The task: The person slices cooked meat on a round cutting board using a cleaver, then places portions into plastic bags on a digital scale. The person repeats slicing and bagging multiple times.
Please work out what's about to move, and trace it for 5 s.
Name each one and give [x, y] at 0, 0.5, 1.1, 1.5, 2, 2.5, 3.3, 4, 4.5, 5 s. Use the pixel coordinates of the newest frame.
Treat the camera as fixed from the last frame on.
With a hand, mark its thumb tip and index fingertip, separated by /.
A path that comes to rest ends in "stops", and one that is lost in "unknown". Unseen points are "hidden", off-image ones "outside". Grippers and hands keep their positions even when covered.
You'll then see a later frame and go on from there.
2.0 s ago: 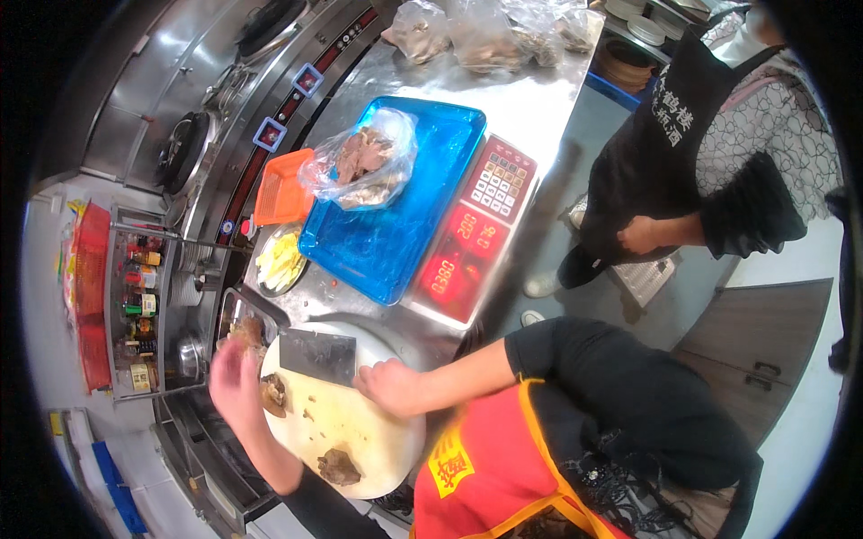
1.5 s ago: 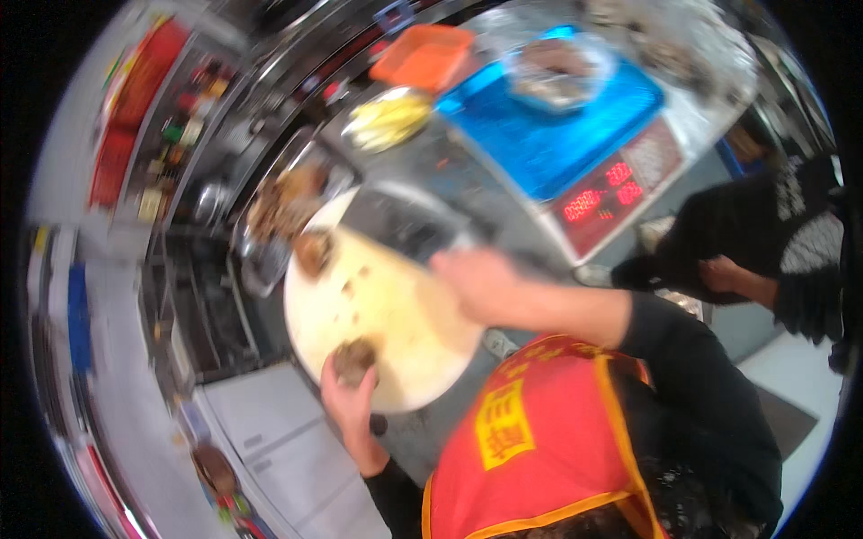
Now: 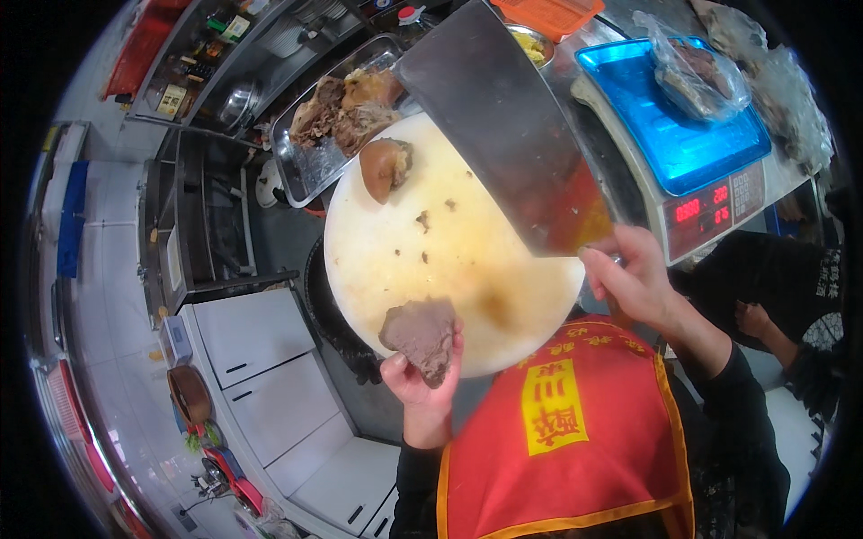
steel cleaver with wooden handle: [519, 155] [480, 181] [487, 332] [502, 338] [502, 335] [486, 320] [490, 319] [497, 335] [498, 330] [485, 324]
dark chunk of cooked lean meat: [421, 337] [459, 316] [462, 297] stops
left hand: [397, 358]/[410, 303] [461, 330]/[442, 297] [477, 332]/[461, 314] [417, 325]/[460, 316] [420, 338]/[456, 322] [413, 330]/[450, 310] [483, 336]/[456, 311] [430, 341]/[450, 315] [429, 335]/[456, 315] [478, 334]/[448, 306]
right hand: [586, 257]/[590, 271] [585, 282]/[585, 281] [586, 386]/[569, 353] [594, 378]/[590, 356] [594, 372]/[600, 352] [571, 358]/[573, 337] [561, 345]/[562, 333] [590, 366]/[602, 350] [582, 373]/[593, 355] [571, 362]/[568, 340]

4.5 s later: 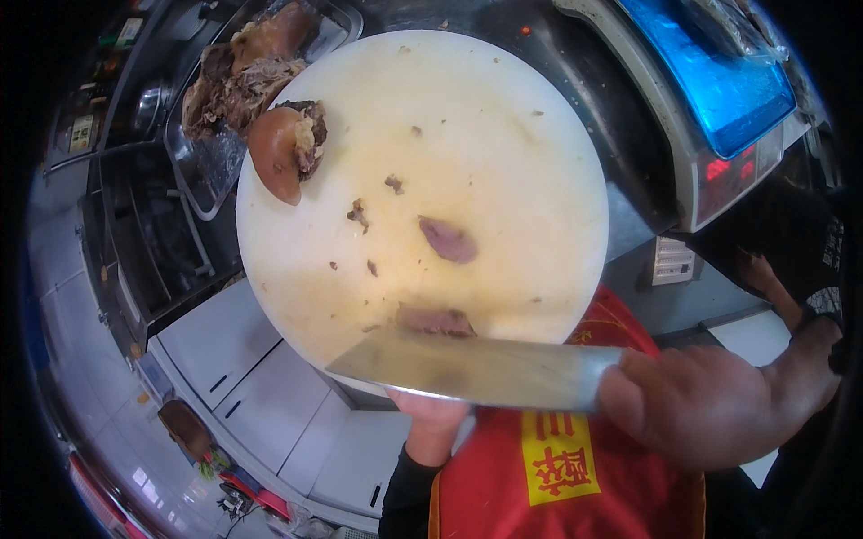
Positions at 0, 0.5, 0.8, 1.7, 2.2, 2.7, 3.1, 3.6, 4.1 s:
steel cleaver with wooden handle: [496, 371] [473, 362] [419, 346] [517, 393] [510, 376] [442, 360] [513, 399] [527, 156] [559, 153]
dark chunk of cooked lean meat: [436, 325] [435, 325] [438, 372] [437, 326] [435, 326] [438, 370] [443, 352] [435, 349] [435, 349]
left hand: [402, 366]/[430, 322] [465, 352]/[418, 327] [465, 350]/[432, 326] [390, 369]/[429, 322] [468, 362]/[422, 320] [453, 352]/[429, 330] [451, 346]/[428, 337] [438, 279]/[414, 246] [435, 262]/[424, 246]
right hand: [614, 423]/[628, 401] [597, 403]/[595, 379] [536, 386]/[534, 370] [632, 420]/[656, 393] [615, 412]/[621, 393] [556, 386]/[554, 372] [617, 371]/[606, 357] [547, 196]/[509, 146] [509, 190]/[500, 168]

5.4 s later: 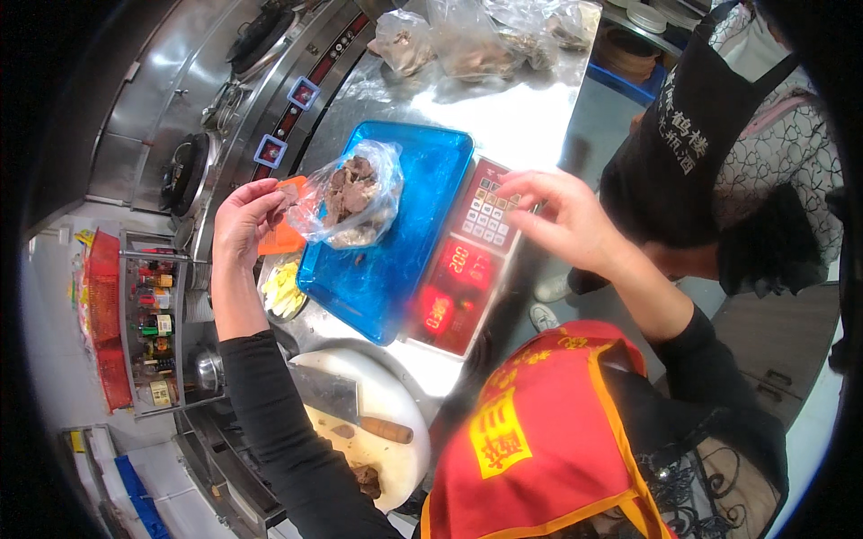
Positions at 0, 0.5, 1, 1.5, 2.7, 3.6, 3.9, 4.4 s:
clear plastic bag of sliced meat: [352, 195] [352, 195] [352, 195] [359, 204] [318, 193] [337, 224] [345, 227] [346, 224]
thin slices of cooked meat: [282, 205] [281, 191] [348, 197] hidden hidden hidden hidden hidden
left hand: [279, 193]/[275, 181] [288, 200]/[281, 196] [360, 267]/[356, 266] [302, 202]/[294, 202] [225, 131]/[236, 131] [273, 170]/[264, 183] [272, 214]/[272, 224] [290, 167]/[302, 176]
right hand: [515, 222]/[506, 203] [526, 196]/[519, 180] [492, 184]/[485, 170] [367, 162]/[390, 142] [233, 168]/[244, 166] [282, 182]/[309, 174] [347, 158]/[357, 157] [293, 175]/[276, 165]

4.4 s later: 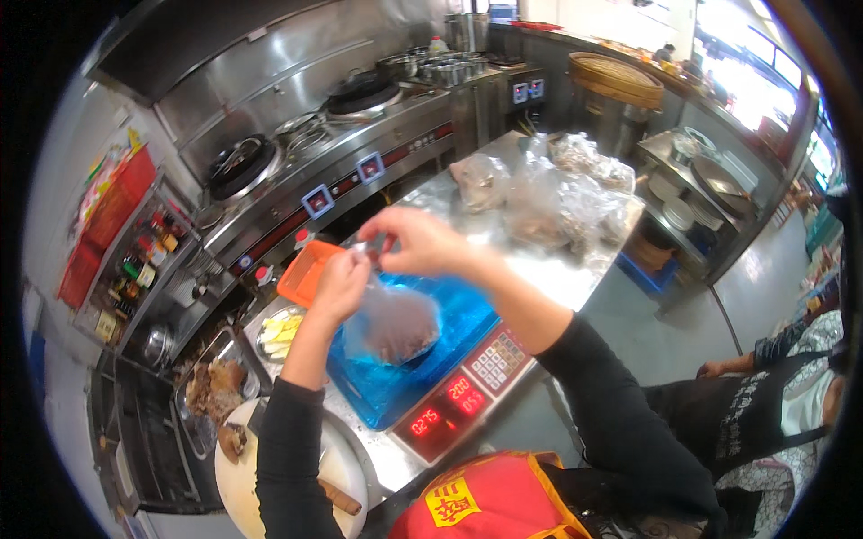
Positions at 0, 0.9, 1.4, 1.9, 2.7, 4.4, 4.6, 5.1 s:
clear plastic bag of sliced meat: [394, 321] [400, 330] [399, 321] [401, 327] [405, 333] [520, 134] [517, 166] [517, 166]
clear plastic bag of meat pieces: [537, 205] [537, 205] [537, 205] [537, 205] [537, 205] [530, 197] [528, 195] [527, 186]
left hand: [373, 252]/[373, 263] [376, 293]/[365, 290] [374, 279]/[371, 275] [372, 302]/[361, 310] [372, 310]/[364, 317] [496, 213]/[499, 220] [506, 210]/[503, 216] [512, 175]/[491, 184]
right hand: [381, 265]/[368, 246] [402, 299]/[397, 291] [387, 278]/[380, 278] [394, 291]/[380, 282] [393, 310]/[385, 298] [533, 115]/[534, 113] [522, 117]/[522, 116] [532, 137]/[533, 143]

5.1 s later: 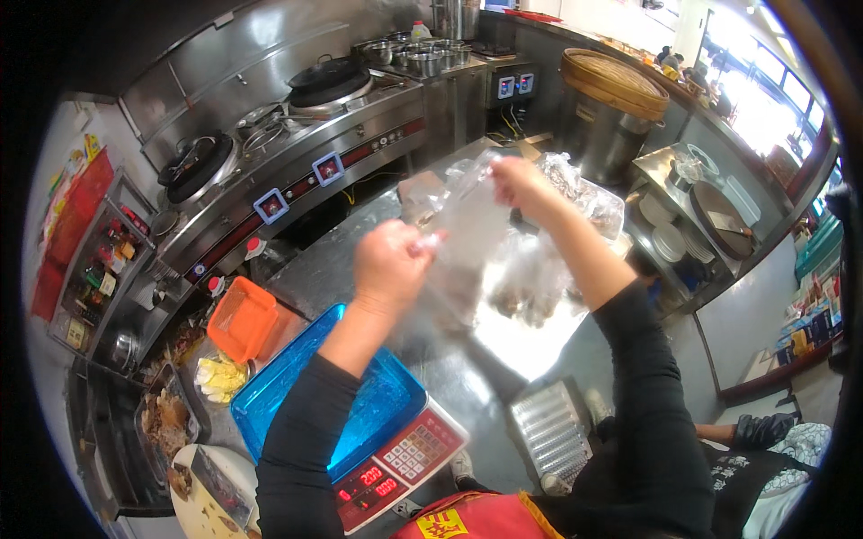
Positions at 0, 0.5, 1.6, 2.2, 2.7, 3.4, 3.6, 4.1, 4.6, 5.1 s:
steel cleaver with wooden handle: [227, 490] [227, 490] [227, 490] [227, 490] [227, 490] [249, 523] [203, 505] outside outside outside
clear plastic bag of meat pieces: [462, 256] [260, 396] [305, 426] [311, 416] stops
left hand: [440, 242]/[408, 256] [200, 351]/[180, 322] [272, 450]/[267, 450] [276, 430]/[259, 398] [177, 513]/[166, 494] outside outside outside outside outside
right hand: [490, 167]/[490, 176] [345, 204]/[340, 221] [371, 395]/[374, 374] [377, 339]/[370, 320] [305, 528]/[299, 517] outside/[266, 521] outside outside outside outside

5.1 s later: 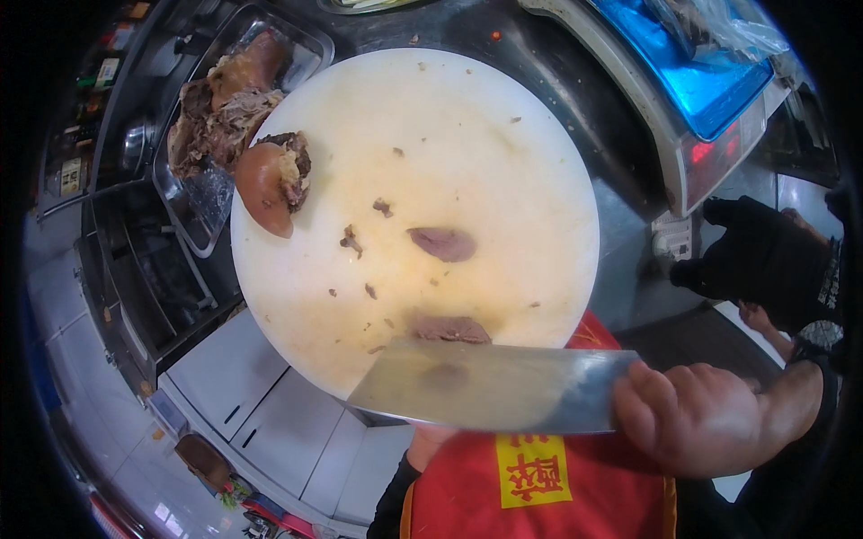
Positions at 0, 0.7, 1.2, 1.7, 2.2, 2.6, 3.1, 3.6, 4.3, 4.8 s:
steel cleaver with wooden handle: [512, 388] [491, 377] [498, 372] [432, 345] [486, 392] [493, 385] [467, 371] [414, 351] [506, 402] [501, 393]
dark chunk of cooked lean meat: [449, 333] [448, 332] [448, 331] [445, 380] [454, 333] [452, 335] [447, 329] [444, 380] [452, 333] [451, 333]
left hand: [428, 386]/[452, 347] [389, 370]/[448, 335] [478, 371]/[444, 345] [470, 360]/[433, 334] [389, 375]/[435, 327] [399, 385]/[449, 339] [477, 368]/[432, 334] [472, 363]/[427, 334] [402, 389]/[454, 338] [400, 391]/[447, 340]
right hand: [633, 418]/[622, 393] [615, 410]/[618, 388] [604, 391]/[608, 370] [552, 379]/[551, 360] [617, 415]/[623, 399] [616, 415]/[627, 396] [599, 419]/[596, 388] [532, 389]/[530, 367] [632, 420]/[637, 404] [624, 422]/[632, 401]

